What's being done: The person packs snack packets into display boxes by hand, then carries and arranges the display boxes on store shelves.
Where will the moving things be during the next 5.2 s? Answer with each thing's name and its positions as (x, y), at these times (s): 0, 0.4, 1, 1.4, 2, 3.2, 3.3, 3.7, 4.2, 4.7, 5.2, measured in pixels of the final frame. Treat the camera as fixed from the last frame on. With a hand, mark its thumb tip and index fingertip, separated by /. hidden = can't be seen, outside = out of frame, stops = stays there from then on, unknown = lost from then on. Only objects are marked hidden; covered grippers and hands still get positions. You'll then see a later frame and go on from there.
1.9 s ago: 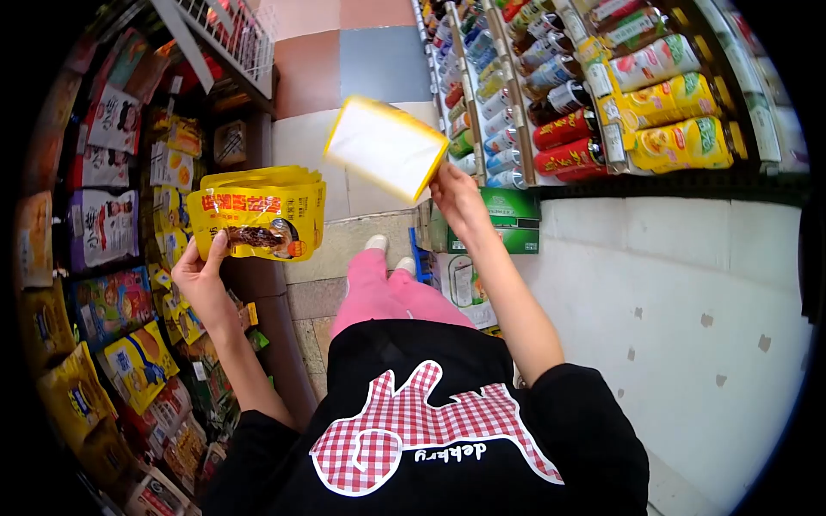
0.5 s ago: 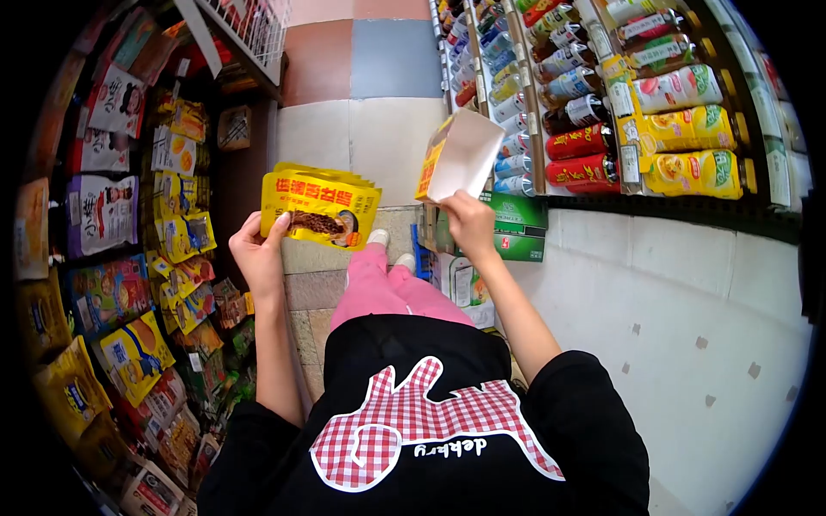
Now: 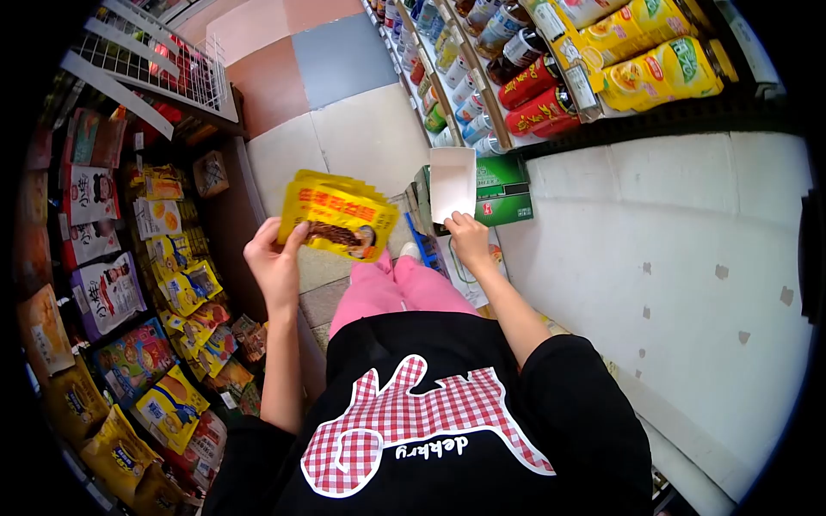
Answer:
stack of yellow snack packets: (338, 217) (469, 223) (485, 207) (484, 197) (468, 197) (462, 190) stops
yellow cardboard display box: (452, 184) (466, 183) (479, 224) (478, 222) (472, 216) (462, 192) (463, 191) (462, 188) (461, 190) (465, 182) (465, 182)
left hand: (303, 224)/(299, 224) (434, 215)/(432, 208) (463, 192)/(456, 184) (465, 180)/(458, 176) (456, 189)/(448, 188) (454, 186)/(455, 180) (451, 187)/(453, 180) (449, 204)/(432, 175) (445, 214)/(437, 184) (447, 218)/(455, 197) (459, 229)/(460, 192)
right hand: (454, 231)/(450, 229) (466, 238)/(467, 232) (476, 244)/(479, 230) (475, 240)/(479, 228) (466, 225)/(476, 229) (453, 223)/(472, 213) (454, 224)/(473, 211) (461, 217)/(479, 200) (465, 219)/(475, 214) (477, 213)/(483, 203) (485, 171)/(484, 160)

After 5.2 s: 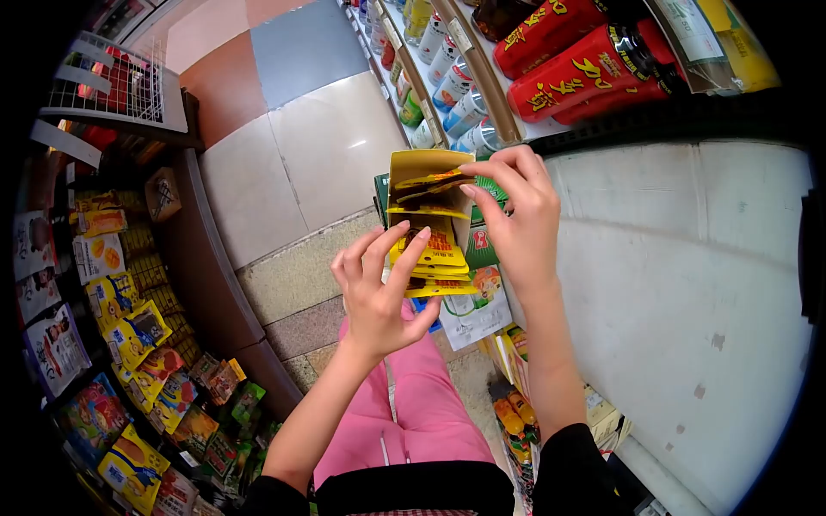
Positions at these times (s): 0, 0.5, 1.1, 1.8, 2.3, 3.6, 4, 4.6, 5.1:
stack of yellow snack packets: (431, 232) (429, 218) (429, 214) (430, 216) (427, 213) (429, 210) (426, 209) (428, 203) (429, 201)
left hand: (429, 295)/(425, 233) (422, 292)/(422, 233) (425, 285)/(419, 220) (423, 281)/(406, 224) (419, 285)/(414, 242) (421, 283)/(408, 229) (421, 283)/(409, 235) (426, 275)/(407, 224) (425, 277)/(404, 218)
right hand: (475, 188)/(470, 167) (466, 160)/(466, 151) (457, 208)/(464, 186) (479, 204)/(473, 197) (462, 173)/(459, 167) (454, 222)/(450, 213) (460, 176)/(456, 173) (443, 252)/(441, 223) (457, 246)/(452, 233)

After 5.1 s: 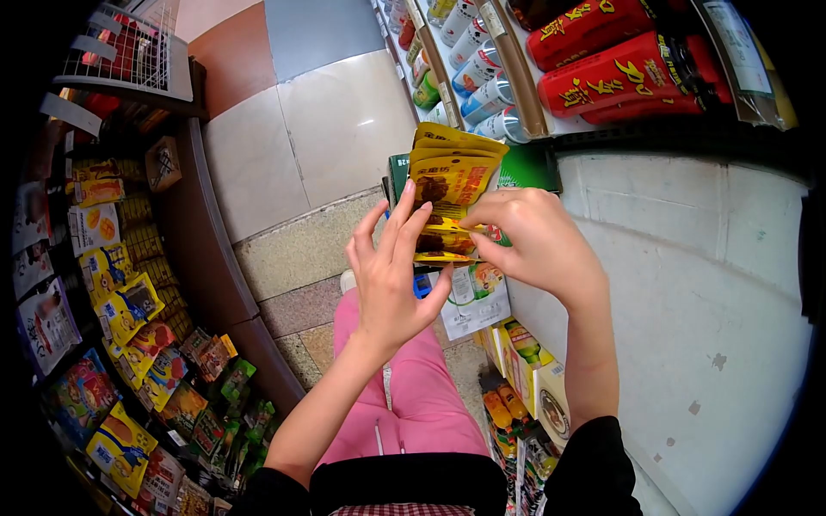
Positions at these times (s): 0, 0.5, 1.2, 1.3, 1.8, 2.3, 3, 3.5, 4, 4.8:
stack of yellow snack packets: (452, 188) (450, 191) (450, 190) (453, 188) (454, 192) (452, 190) (452, 190) (450, 189) (450, 184) (449, 171)
left hand: (439, 269)/(424, 204) (433, 269)/(418, 200) (433, 264)/(421, 199) (429, 258)/(420, 196) (422, 251)/(410, 196) (419, 249)/(412, 198) (420, 251)/(412, 210) (420, 245)/(410, 205) (420, 240)/(408, 196) (416, 233)/(398, 198)
right hand: (478, 239)/(473, 225) (476, 218)/(474, 214) (481, 180)/(484, 173) (482, 178)/(484, 169) (492, 174)/(490, 172) (486, 170)/(488, 166) (494, 171)/(492, 165) (480, 198)/(481, 182) (485, 211)/(485, 194) (491, 176)/(493, 171)

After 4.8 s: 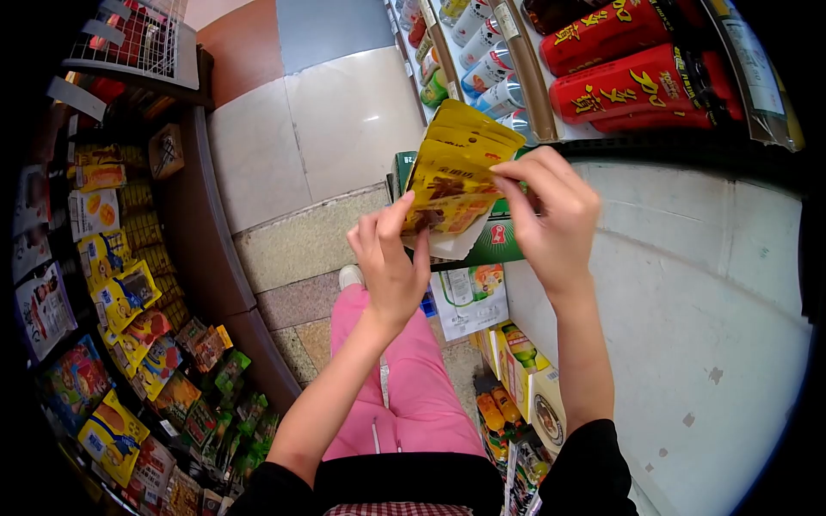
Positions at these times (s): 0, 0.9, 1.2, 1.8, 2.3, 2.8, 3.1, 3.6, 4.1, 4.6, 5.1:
stack of yellow snack packets: (460, 172) (459, 159) (456, 156) (446, 152) (443, 163) (439, 162) (453, 166) (466, 158) (462, 164) (462, 171) (448, 174)
yellow cardboard display box: (457, 203) (454, 187) (453, 184) (444, 181) (439, 184) (435, 181) (449, 186) (463, 178) (458, 183) (458, 192) (446, 197)
left hand: (421, 232)/(407, 196) (461, 253)/(455, 218) (472, 255)/(451, 214) (461, 248)/(445, 209) (456, 251)/(450, 221) (457, 255)/(451, 223) (448, 227)/(405, 177) (470, 207)/(416, 123) (442, 215)/(403, 134) (406, 201)/(405, 183) (395, 212)/(394, 205)
right hand: (502, 179)/(505, 174) (483, 186)/(487, 178) (483, 194)/(485, 157) (434, 186)/(466, 97) (459, 163)/(480, 90) (433, 170)/(442, 100) (503, 181)/(568, 135) (491, 183)/(528, 141) (467, 191)/(540, 145) (475, 226)/(486, 216) (474, 220)/(478, 223)

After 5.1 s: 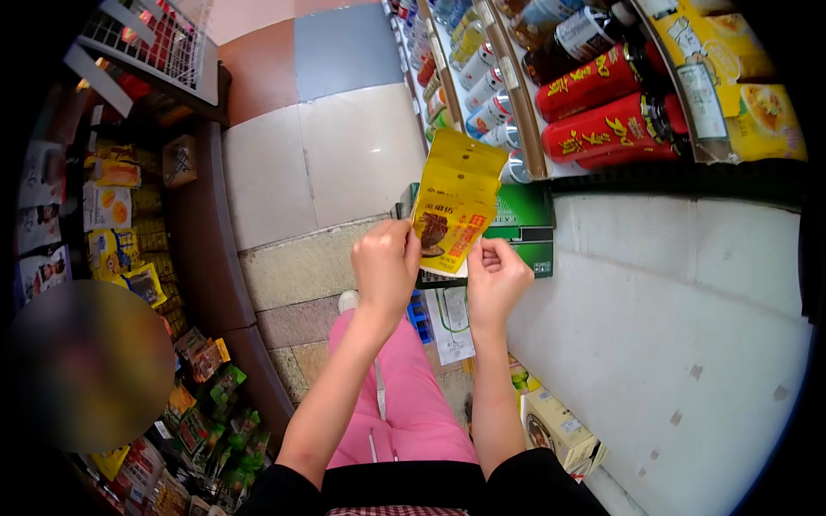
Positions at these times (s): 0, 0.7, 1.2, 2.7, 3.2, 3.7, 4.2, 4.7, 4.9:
stack of yellow snack packets: (456, 203) outside hidden hidden hidden hidden hidden hidden hidden
yellow cardboard display box: (453, 222) outside hidden hidden hidden hidden hidden hidden hidden
left hand: (411, 232)/(410, 227) outside unknown
right hand: (476, 242)/(479, 245) outside unknown

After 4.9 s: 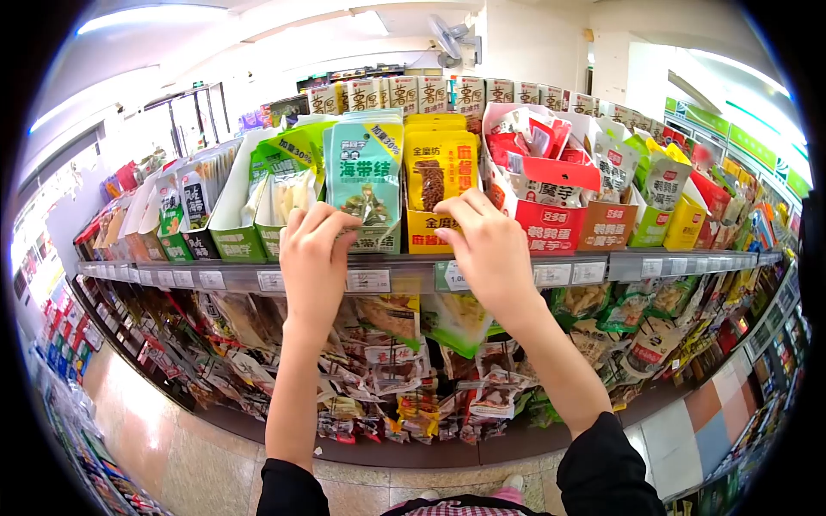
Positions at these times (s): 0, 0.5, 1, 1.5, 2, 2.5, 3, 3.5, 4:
red display box of snack packets: (538, 182) (538, 182) (538, 182) (545, 180) (544, 179) (565, 196) (568, 203) (571, 196) (562, 206)
left hand: (349, 236)/(353, 226) (355, 238)/(354, 226) (507, 249)/(510, 219) (535, 224)/(524, 201) (524, 203)/(521, 189) (549, 222)/(541, 208) (522, 277)/(488, 237) (531, 302)/(502, 204) (524, 298)/(497, 222)
right hand: (442, 232)/(444, 216) (450, 233)/(449, 216) (582, 226)/(590, 205) (573, 227)/(586, 204) (569, 219)/(583, 198) (593, 239)/(606, 209) (586, 268)/(604, 215) (587, 294)/(606, 258) (585, 306)/(602, 292)

